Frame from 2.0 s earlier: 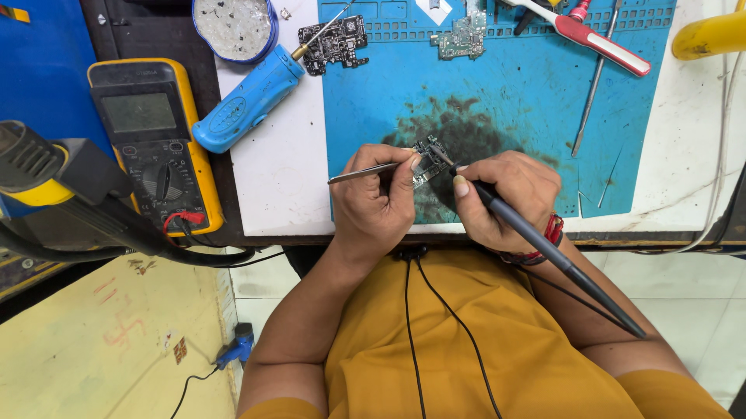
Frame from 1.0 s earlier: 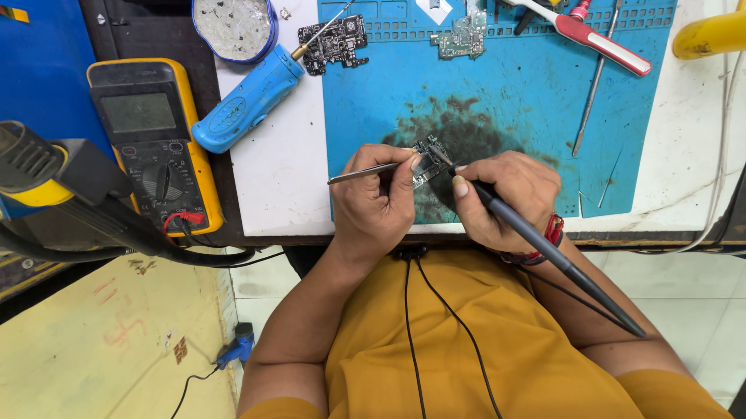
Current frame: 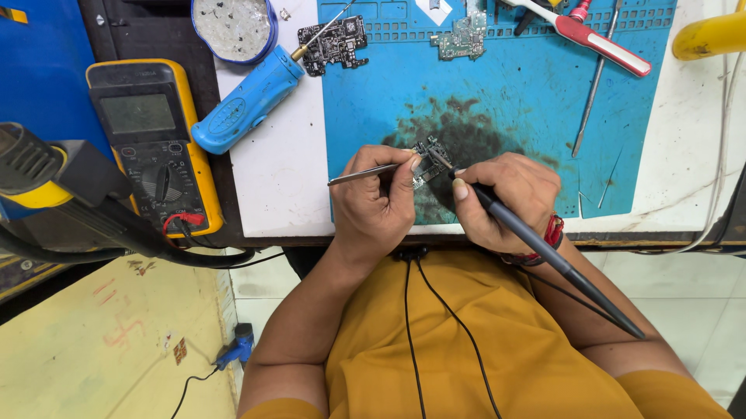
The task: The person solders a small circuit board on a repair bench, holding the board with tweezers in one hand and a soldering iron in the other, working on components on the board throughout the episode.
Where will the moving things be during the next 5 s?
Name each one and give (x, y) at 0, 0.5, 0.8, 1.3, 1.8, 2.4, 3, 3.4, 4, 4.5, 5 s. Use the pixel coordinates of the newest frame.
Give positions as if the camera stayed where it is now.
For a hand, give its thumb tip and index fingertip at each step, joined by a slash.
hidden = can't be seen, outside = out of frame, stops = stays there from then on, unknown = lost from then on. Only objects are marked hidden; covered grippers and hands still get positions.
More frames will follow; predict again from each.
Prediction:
small green circuit board: (427, 162) (427, 162) (427, 161) (416, 169) (422, 146) stops
metal tweezers: (373, 171) (373, 171) (373, 170) (353, 171) (346, 170) (351, 170) (364, 164) (370, 163) (379, 164) stops
black soldering iron: (523, 233) (523, 233) (521, 230) (460, 194) (465, 192) (503, 187) (554, 208) stops
left hand: (414, 156)/(404, 156) (415, 156)/(405, 156) (415, 156)/(405, 156) (402, 156)/(389, 154) (391, 157)/(379, 151) (399, 159)/(386, 152) (410, 155)/(399, 148) (415, 155)/(404, 150) (419, 157)/(409, 154) stops
right hand: (457, 177)/(468, 175) (459, 177)/(469, 175) (458, 177)/(468, 175) (442, 183)/(431, 144) (423, 178)/(444, 136) (469, 151)/(496, 123) (487, 162)/(492, 159) (483, 170)/(491, 172) (476, 174)/(483, 177) (472, 170)/(479, 172) (471, 171)/(480, 173)

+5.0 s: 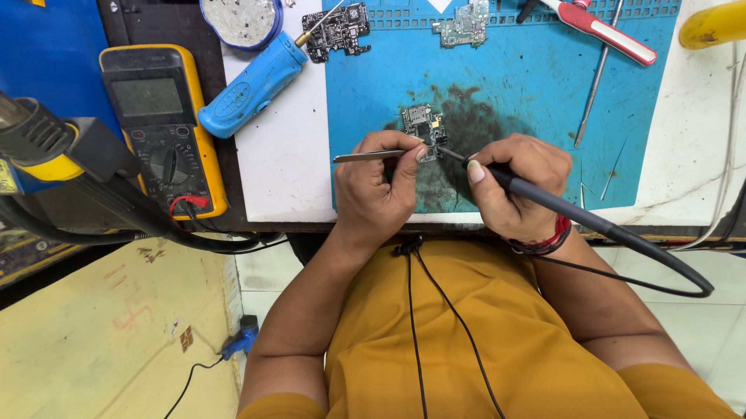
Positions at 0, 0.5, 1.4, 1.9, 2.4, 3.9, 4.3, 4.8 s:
metal tweezers: (381, 154) (382, 152) (349, 154) (332, 143) (363, 145) stops
black soldering iron: (557, 204) (557, 204) (467, 177) (469, 174) (541, 213) (528, 223) stops
left hand: (422, 146)/(412, 144) (421, 145)/(411, 143) (397, 142)/(384, 135) (381, 134)/(366, 127) (406, 139)/(397, 136) stops
right hand: (473, 162)/(482, 164) (475, 162)/(483, 164) (449, 169)/(443, 122) (432, 155)/(455, 110) (467, 165)/(477, 159) (451, 173)/(464, 171) stops

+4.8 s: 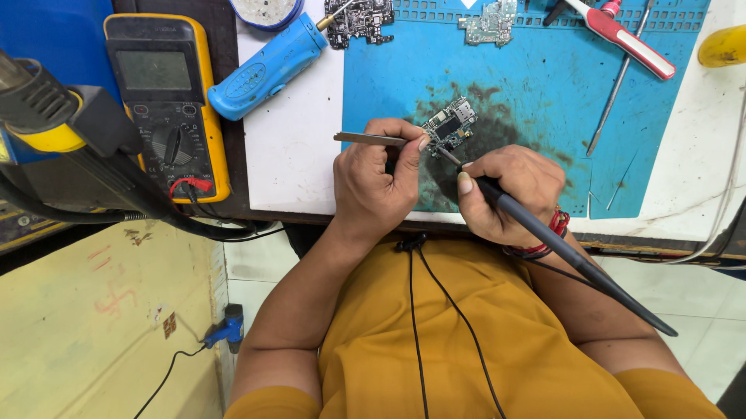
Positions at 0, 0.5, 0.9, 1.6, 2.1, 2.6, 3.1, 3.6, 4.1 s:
right hand: (463, 170)/(477, 171) (463, 170)/(477, 171) (464, 169)/(476, 170) (465, 168)/(479, 171) (470, 169)/(481, 169) (487, 175)/(495, 168) (478, 170)/(489, 174) stops

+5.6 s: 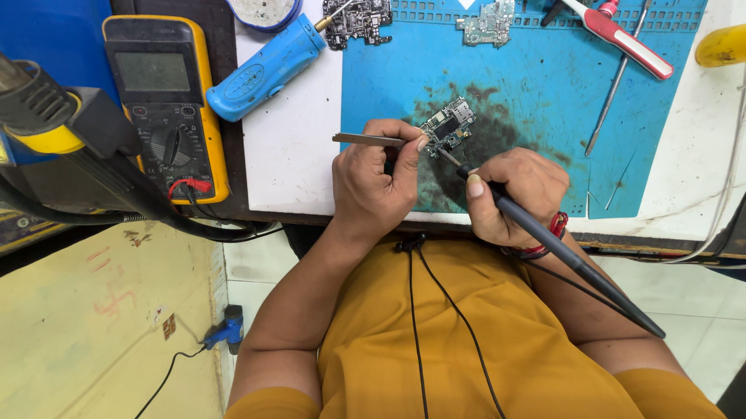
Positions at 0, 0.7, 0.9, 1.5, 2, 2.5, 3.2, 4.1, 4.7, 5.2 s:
black soldering iron: (535, 229) (534, 229) (534, 229) (534, 231) (532, 230) (536, 230) (534, 229) (533, 229) (536, 230) (494, 203)
right hand: (475, 171)/(486, 175) (475, 171)/(484, 175) (475, 171)/(484, 175) (473, 172)/(483, 176) (472, 170)/(484, 174) (475, 170)/(485, 174) (475, 170)/(484, 174) (475, 170)/(486, 174) (476, 169)/(487, 175) (467, 156)/(465, 139)

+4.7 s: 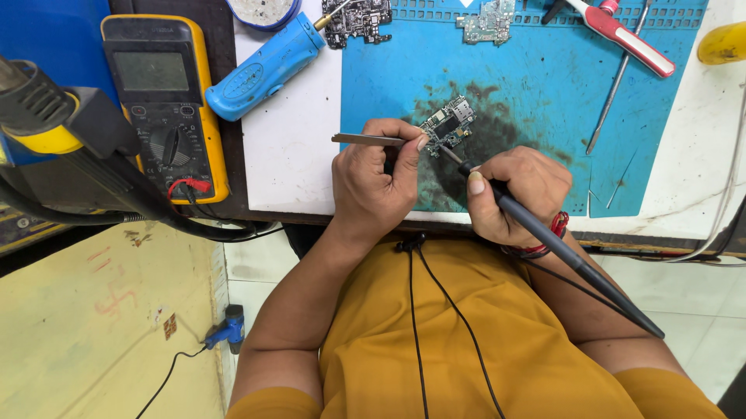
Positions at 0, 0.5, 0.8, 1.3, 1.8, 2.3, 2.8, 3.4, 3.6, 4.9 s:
black soldering iron: (536, 229) (494, 203) (482, 189) (533, 230) stops
right hand: (476, 168)/(487, 174) (467, 155)/(465, 138) (450, 159)/(464, 124) (478, 176)/(487, 172) (470, 175)/(484, 177) stops

